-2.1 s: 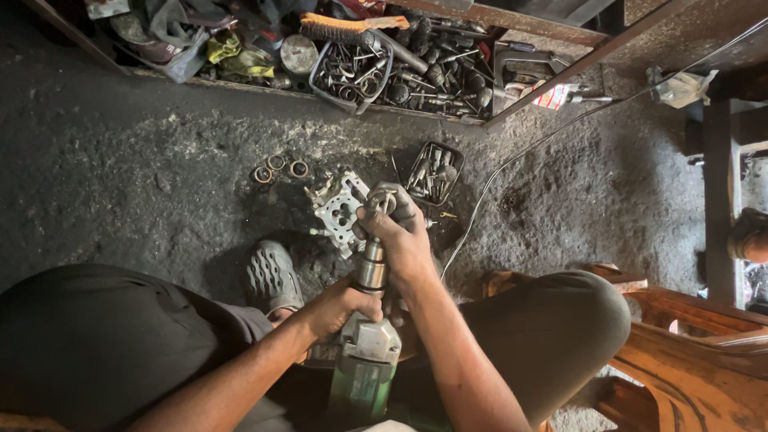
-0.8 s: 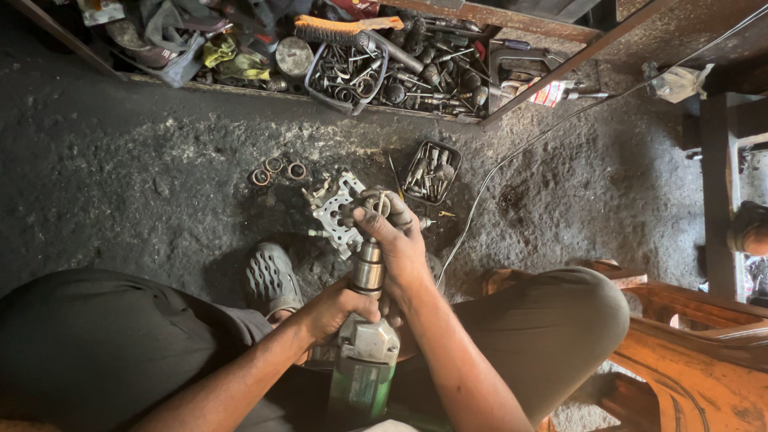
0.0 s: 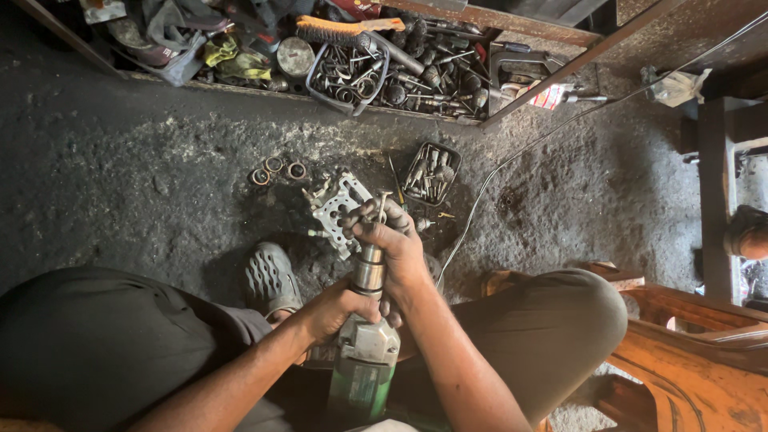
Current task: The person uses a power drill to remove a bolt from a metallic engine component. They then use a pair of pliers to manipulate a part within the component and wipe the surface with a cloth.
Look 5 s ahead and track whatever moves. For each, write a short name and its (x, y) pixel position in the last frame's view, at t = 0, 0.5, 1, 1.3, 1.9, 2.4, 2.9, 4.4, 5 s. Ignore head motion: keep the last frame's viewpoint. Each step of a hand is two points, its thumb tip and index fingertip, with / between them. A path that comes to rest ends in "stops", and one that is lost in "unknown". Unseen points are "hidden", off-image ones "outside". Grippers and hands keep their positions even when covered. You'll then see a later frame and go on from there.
green and silver power drill: (367, 342) (367, 333) (360, 335) (359, 342) (363, 339) (363, 336) (357, 337) (341, 380) (351, 373)
thin metal engine valve: (382, 208) (383, 199) (376, 201) (375, 207) (381, 201) (379, 199) (370, 198) (369, 194) (377, 209)
left hand: (372, 313)/(387, 305) (371, 303)/(384, 296) (365, 305)/(381, 296) (365, 313)/(380, 304) (370, 311)/(390, 299) (368, 309)/(388, 294) (361, 308)/(375, 297) (346, 364)/(367, 341) (351, 368)/(374, 345)
right hand: (361, 230)/(367, 214) (361, 215)/(365, 200) (358, 226)/(361, 209) (358, 224)/(359, 209) (362, 204)/(378, 193) (358, 201)/(373, 182) (359, 199)/(365, 171) (375, 113)/(345, 114) (386, 120)/(386, 104)

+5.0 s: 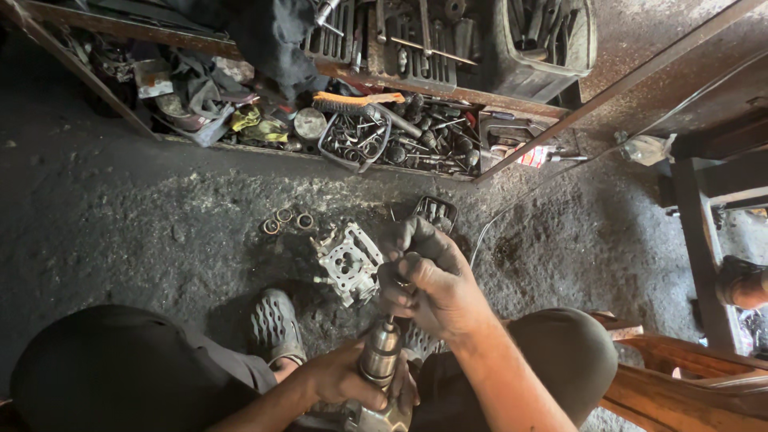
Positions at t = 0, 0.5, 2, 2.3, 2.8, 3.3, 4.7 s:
green and silver power drill: (377, 413) (373, 420) outside outside outside outside outside
thin metal engine valve: (397, 300) (395, 302) (413, 304) (406, 307) (401, 297) (396, 292) (409, 298)
left hand: (377, 409)/(392, 392) (372, 415)/(387, 398) outside/(403, 426) outside/(406, 430) outside/(392, 417) outside/(401, 418) outside/(409, 412)
right hand: (407, 264)/(405, 249) (399, 282)/(399, 268) (413, 261)/(419, 240) (408, 270)/(413, 246) (422, 225)/(408, 189) (447, 244)/(406, 245) (461, 237)/(418, 234)

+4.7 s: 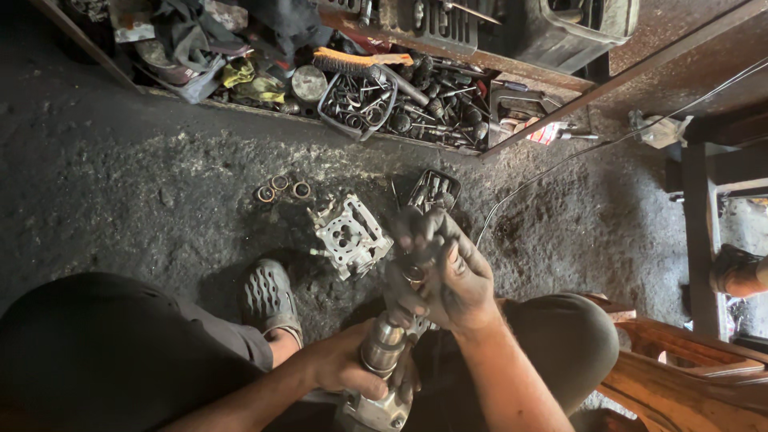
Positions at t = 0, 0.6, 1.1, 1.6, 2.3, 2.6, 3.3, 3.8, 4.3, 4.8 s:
thin metal engine valve: (410, 288) (413, 288) (415, 289) (411, 285) (406, 279) (406, 279) (411, 302) (404, 318) (408, 325) (409, 327)
left hand: (377, 395)/(404, 373) (376, 401)/(402, 388) (379, 402)/(398, 388) (379, 397)/(406, 374) (379, 395)/(398, 375) (380, 395)/(405, 361) (379, 413)/(408, 391) (375, 420)/(408, 396) (377, 427)/(410, 403) (380, 429)/(414, 404)
right hand: (456, 249)/(423, 243) (455, 250)/(432, 262) (455, 254)/(436, 266) (443, 240)/(420, 255) (424, 238)/(397, 242) (423, 241)/(398, 253) (431, 243)/(405, 247) (427, 257)/(393, 267) (429, 273)/(405, 283) (430, 280)/(411, 288)

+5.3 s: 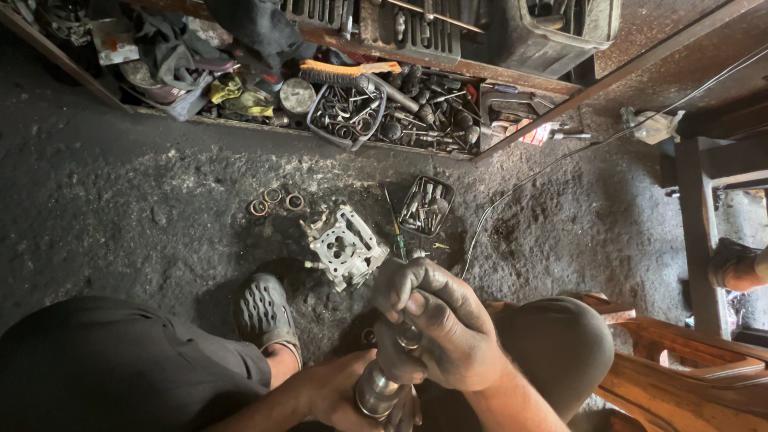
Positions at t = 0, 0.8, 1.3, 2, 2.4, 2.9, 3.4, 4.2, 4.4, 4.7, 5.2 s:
green and silver power drill: (374, 410) (377, 414) (375, 414) (364, 402) (370, 410) (370, 419) (373, 406) (361, 395) stops
thin metal engine valve: (406, 340) (409, 343) (407, 343) (371, 272) (381, 280) (379, 287) (380, 268) (366, 267) stops
left hand: outside/(411, 412) outside/(411, 418) outside/(410, 413) (364, 385)/(377, 372) (373, 393)/(384, 371) (376, 407)/(383, 386) (376, 384)/(396, 370) (361, 370)/(374, 359) stops
right hand: (419, 298)/(402, 305) (420, 300)/(404, 313) (418, 299)/(400, 311) (429, 231)/(427, 236) (431, 218)/(437, 223) (354, 262)/(352, 247) (403, 223)/(401, 202) (365, 252)/(357, 228) (373, 251)/(362, 225) (395, 251)/(375, 231) (385, 240)/(373, 222)

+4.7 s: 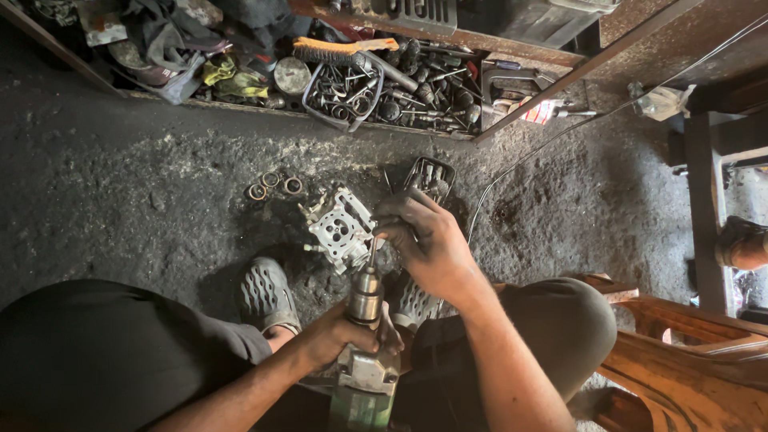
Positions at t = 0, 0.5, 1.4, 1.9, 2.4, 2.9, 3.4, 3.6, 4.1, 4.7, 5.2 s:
left hand: (368, 348)/(380, 338) (367, 349)/(380, 339) (368, 346)/(384, 332) (371, 341)/(389, 325) (369, 343)/(390, 319) (373, 346)/(393, 324) (367, 350)/(389, 332) (367, 351)/(390, 336) (368, 354)/(392, 339) (370, 347)/(394, 332) (372, 345)/(395, 305)
right hand: (397, 237)/(379, 218) (388, 227)/(377, 211) (390, 223)/(382, 218) (384, 222)/(377, 213) (392, 228)/(381, 219) (385, 226)/(376, 216) (371, 234)/(358, 244) (371, 239)/(358, 249) (375, 237)/(362, 241) (372, 244)/(358, 252) (390, 230)/(384, 215)

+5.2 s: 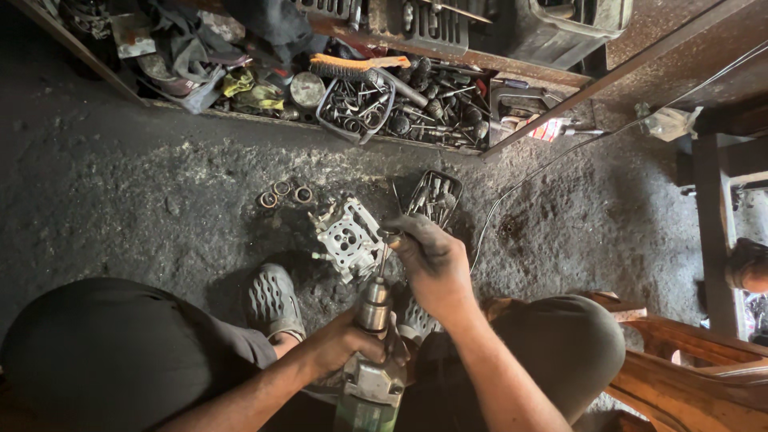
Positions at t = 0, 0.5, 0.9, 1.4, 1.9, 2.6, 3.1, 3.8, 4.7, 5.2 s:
green and silver power drill: (372, 379) (373, 381) (375, 381) (374, 381) (372, 382) (371, 379) (371, 379) (375, 378) (355, 328) (341, 297)
thin metal engine valve: (384, 257) (384, 259) (387, 259) (385, 260) (387, 260) (384, 257) (383, 256) (388, 257) (338, 206) (285, 184)
left hand: (376, 357)/(400, 316) (377, 359)/(395, 345) (380, 359)/(391, 345) (378, 360)/(401, 344) (376, 360)/(396, 341) (376, 354)/(393, 326) (377, 350)/(393, 326) (380, 351)/(396, 339) (359, 301)/(366, 294) (335, 262)/(338, 258)
right hand: (398, 238)/(392, 223) (409, 241)/(388, 226) (407, 239)/(383, 233) (400, 243)/(381, 226) (402, 238)/(386, 234) (402, 238)/(390, 226) (403, 236)/(386, 222) (409, 241)/(389, 224) (416, 403)/(402, 366) (392, 357)/(381, 312)

